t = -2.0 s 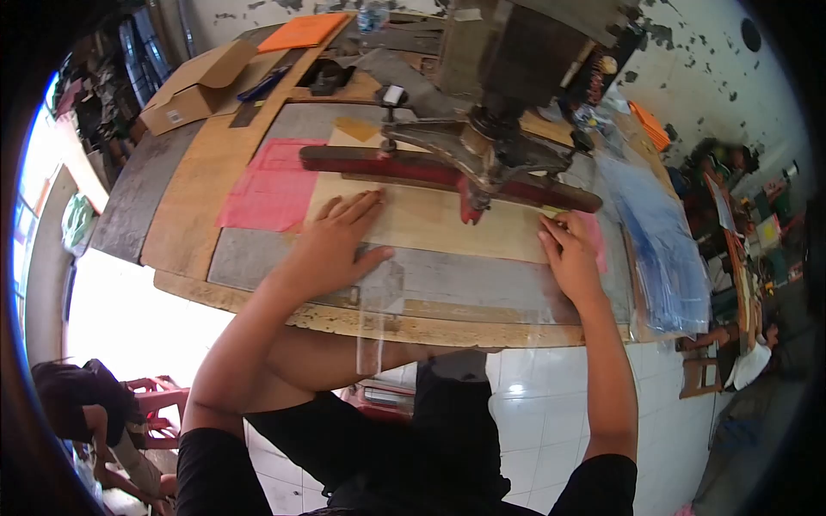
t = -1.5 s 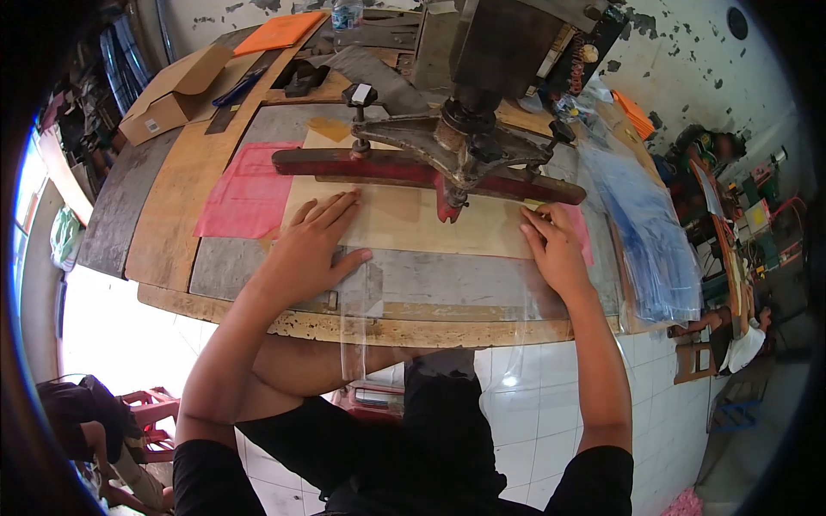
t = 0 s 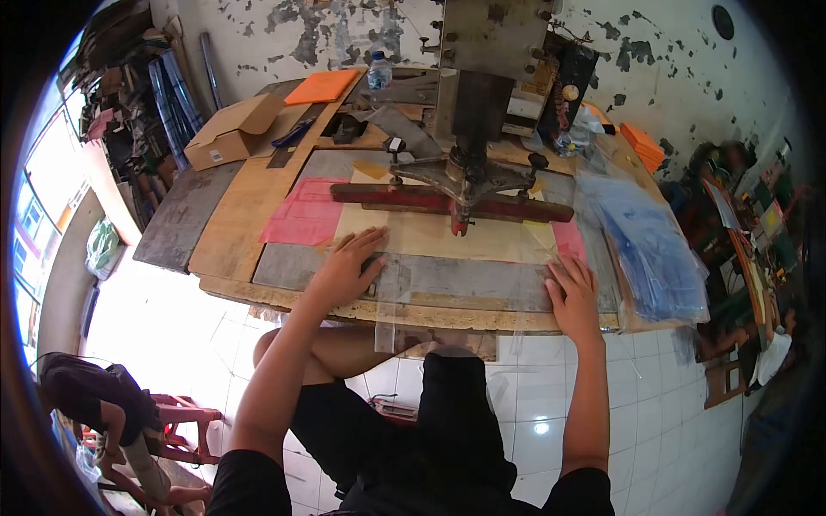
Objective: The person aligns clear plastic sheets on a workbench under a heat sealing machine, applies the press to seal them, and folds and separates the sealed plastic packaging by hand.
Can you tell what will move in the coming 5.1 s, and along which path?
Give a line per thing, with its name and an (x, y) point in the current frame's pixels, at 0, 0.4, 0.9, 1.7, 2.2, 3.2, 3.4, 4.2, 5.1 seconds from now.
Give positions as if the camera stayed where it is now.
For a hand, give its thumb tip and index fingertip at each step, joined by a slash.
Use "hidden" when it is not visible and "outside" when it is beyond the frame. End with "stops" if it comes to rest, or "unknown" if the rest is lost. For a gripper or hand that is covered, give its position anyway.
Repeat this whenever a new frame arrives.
left hand: (385, 264)/(384, 237) (372, 266)/(376, 250) (367, 265)/(367, 248) (363, 264)/(355, 271) stops

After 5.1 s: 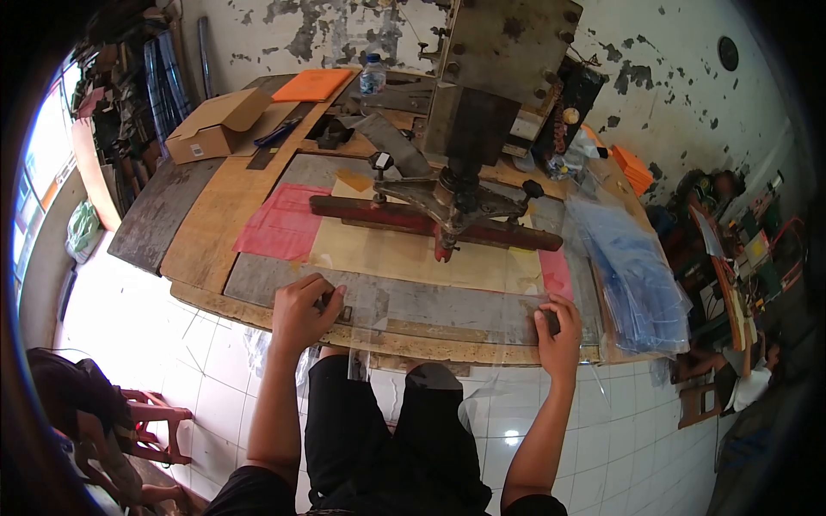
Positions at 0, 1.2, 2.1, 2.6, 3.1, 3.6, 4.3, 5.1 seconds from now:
clear plastic sleeve: (439, 313) (436, 316) (466, 318) (452, 319) (450, 317) (440, 307) (441, 307) (447, 306)
left hand: (339, 289)/(329, 298) (343, 297)/(330, 302) (370, 284)/(369, 276) (366, 282)/(366, 267) (363, 285)/(364, 268) (364, 285)/(364, 264) (363, 283)/(365, 266) (362, 281)/(350, 251)
right hand: (539, 313)/(546, 310) (530, 286)/(542, 276) (574, 323)/(570, 324) (549, 307)/(548, 308) (548, 310)/(546, 310) (549, 308)/(546, 311) (550, 309)/(548, 313) (555, 311)/(552, 314)

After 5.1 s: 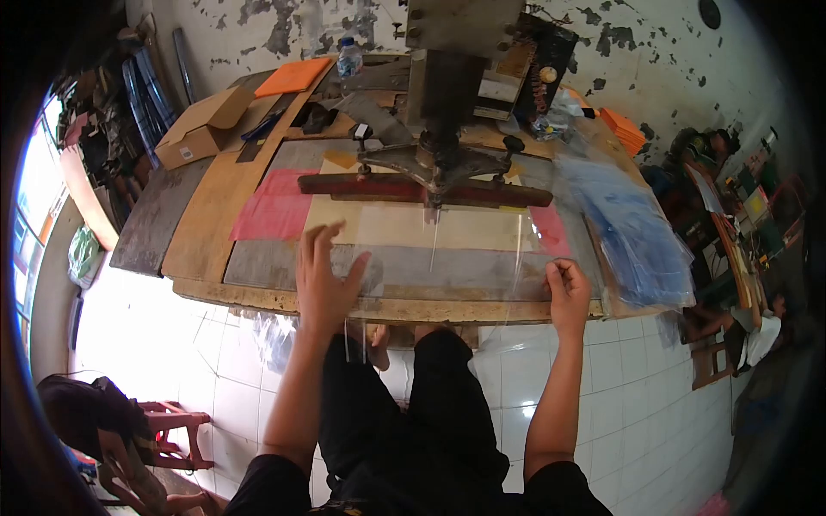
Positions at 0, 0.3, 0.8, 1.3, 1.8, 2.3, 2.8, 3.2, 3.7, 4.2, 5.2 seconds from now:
clear plastic sleeve: (441, 268) (437, 300) (448, 322) (420, 339) (266, 408) (261, 352) (278, 369) (333, 396) (396, 401) (429, 416) (434, 400)
left hand: (353, 248)/(337, 218) (478, 349)/(472, 319) (461, 371)/(473, 355) (427, 378)/(420, 362) (172, 432)/(176, 383) (113, 361)/(117, 340) (138, 343)/(145, 346) (311, 349)/(287, 341) (397, 393)/(385, 381) (429, 362)/(420, 350) (415, 349)/(400, 337)
right hand: (551, 263)/(548, 267) (533, 300)/(534, 299) (528, 341)/(534, 333) (520, 404)/(490, 361) (361, 442)/(331, 410) (501, 343)/(496, 338) (542, 400)/(544, 397) (517, 446)/(516, 413) (406, 420)/(397, 357) (437, 371)/(435, 341) (463, 318)/(462, 310)

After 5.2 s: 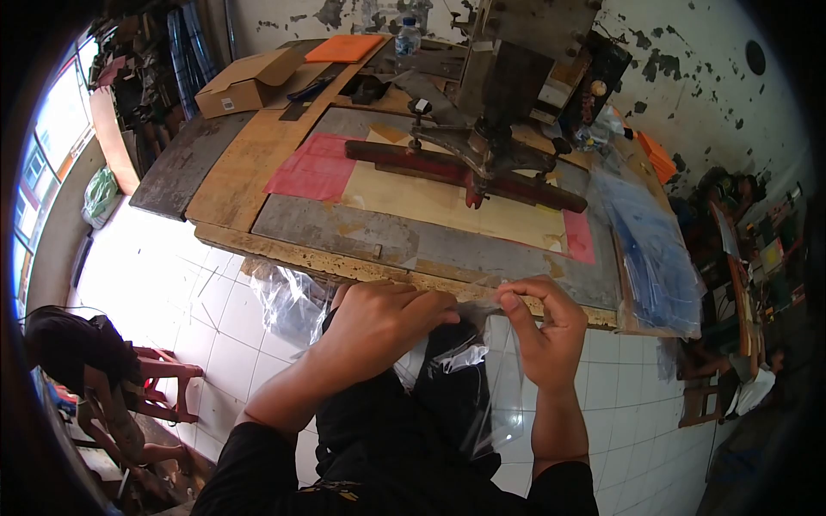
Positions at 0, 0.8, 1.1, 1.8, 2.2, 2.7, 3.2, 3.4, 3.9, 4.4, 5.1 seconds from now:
clear plastic sleeve: (462, 374) (469, 315) (460, 342) (462, 299) (462, 301) (464, 301) (465, 311) (464, 322) (460, 308) (461, 306) (463, 271)
left hand: (452, 320)/(439, 307) (409, 238)/(411, 235) (401, 277)/(400, 273) (406, 237)/(409, 226) (405, 239)/(406, 212) (402, 236)/(405, 218) (395, 237)/(397, 227) (387, 263)/(389, 259) (377, 271)/(382, 272) (389, 209)/(385, 203) (404, 187)/(402, 184)
right hand: (503, 296)/(503, 289) (583, 260)/(577, 256) (552, 277)/(548, 280) (558, 254)/(553, 258) (558, 255)/(554, 258) (560, 255)/(555, 257) (563, 267)/(559, 268) (556, 298)/(554, 296) (548, 309)/(548, 295) (545, 234)/(546, 239) (529, 213)/(531, 212)

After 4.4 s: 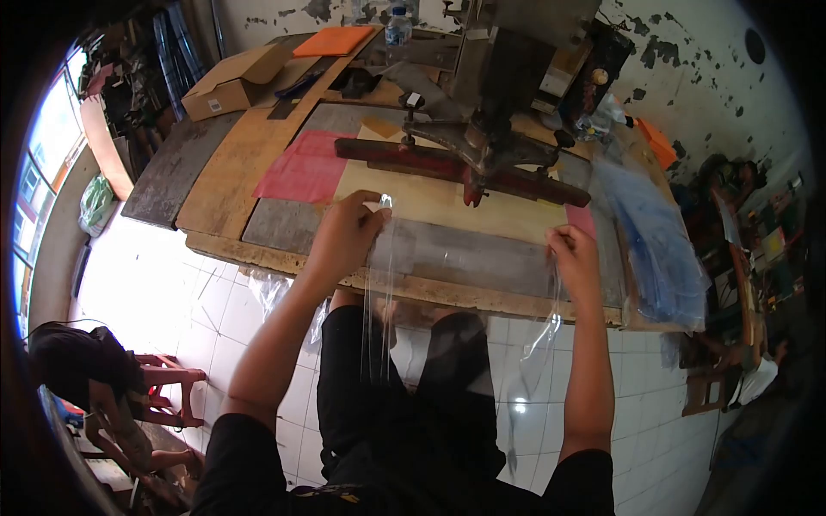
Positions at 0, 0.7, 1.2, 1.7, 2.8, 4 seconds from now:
clear plastic sleeve: (462, 310) (462, 273) (467, 267) (471, 262) (466, 260) (473, 257)
left hand: (383, 212)/(378, 204) (398, 185)/(396, 182) (397, 185)/(399, 180) (396, 185)/(400, 179) (396, 184)/(394, 180) (385, 222)/(382, 217)
right hand: (548, 232)/(548, 236) (530, 209)/(533, 207) (540, 216)/(533, 209) (541, 212)/(537, 205) (541, 210)/(537, 201) (579, 255)/(566, 250)

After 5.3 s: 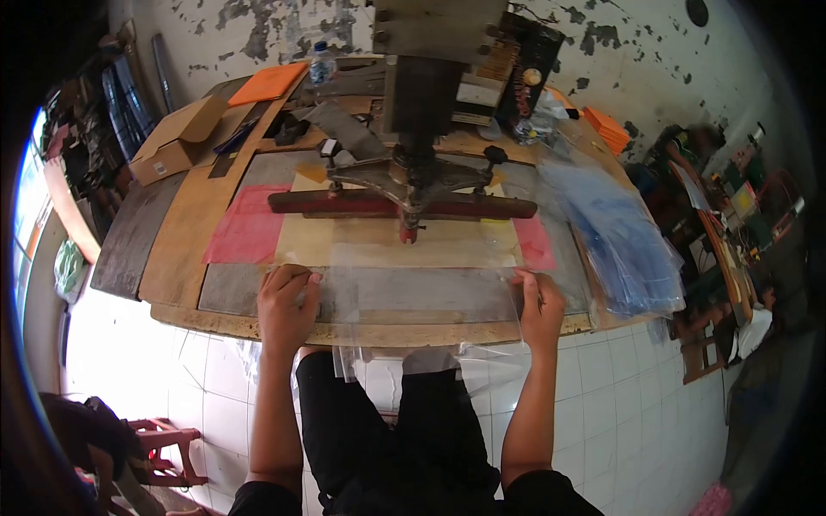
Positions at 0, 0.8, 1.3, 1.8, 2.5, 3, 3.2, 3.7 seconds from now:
right hand: (529, 275)/(519, 275) (536, 274)/(534, 274) stops

